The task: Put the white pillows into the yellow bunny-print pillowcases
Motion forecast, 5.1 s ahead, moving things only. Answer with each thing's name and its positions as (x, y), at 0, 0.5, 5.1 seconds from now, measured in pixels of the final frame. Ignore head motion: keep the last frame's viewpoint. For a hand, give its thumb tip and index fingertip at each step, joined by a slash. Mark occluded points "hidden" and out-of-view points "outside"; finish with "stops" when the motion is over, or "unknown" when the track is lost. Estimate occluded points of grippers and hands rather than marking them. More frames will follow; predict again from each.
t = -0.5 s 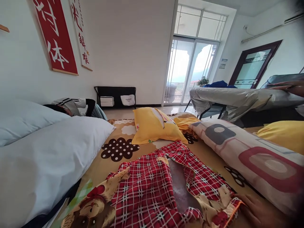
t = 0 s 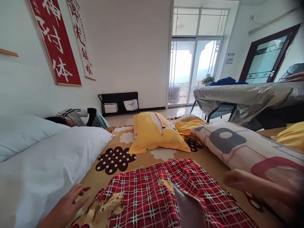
red plaid pillowcase with puppy print: (159, 198) (162, 191) (149, 190)

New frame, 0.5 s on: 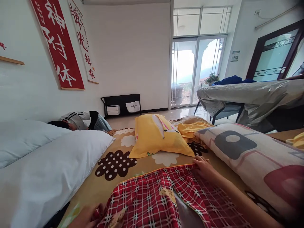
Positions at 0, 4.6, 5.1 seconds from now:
red plaid pillowcase with puppy print: (164, 199) (148, 201) (148, 201)
right hand: (195, 167)/(193, 167) outside/(139, 222) (112, 203)/(115, 184)

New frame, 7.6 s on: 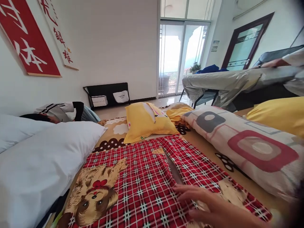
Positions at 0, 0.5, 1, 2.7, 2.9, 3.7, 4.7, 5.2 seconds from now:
white pillow with red and grey squares: (240, 139) (240, 139) (240, 139) hidden hidden (209, 143) (211, 139) (204, 139)
right hand: (191, 211)/(179, 201) (218, 189)/(209, 172) (192, 148)/(189, 141) unknown

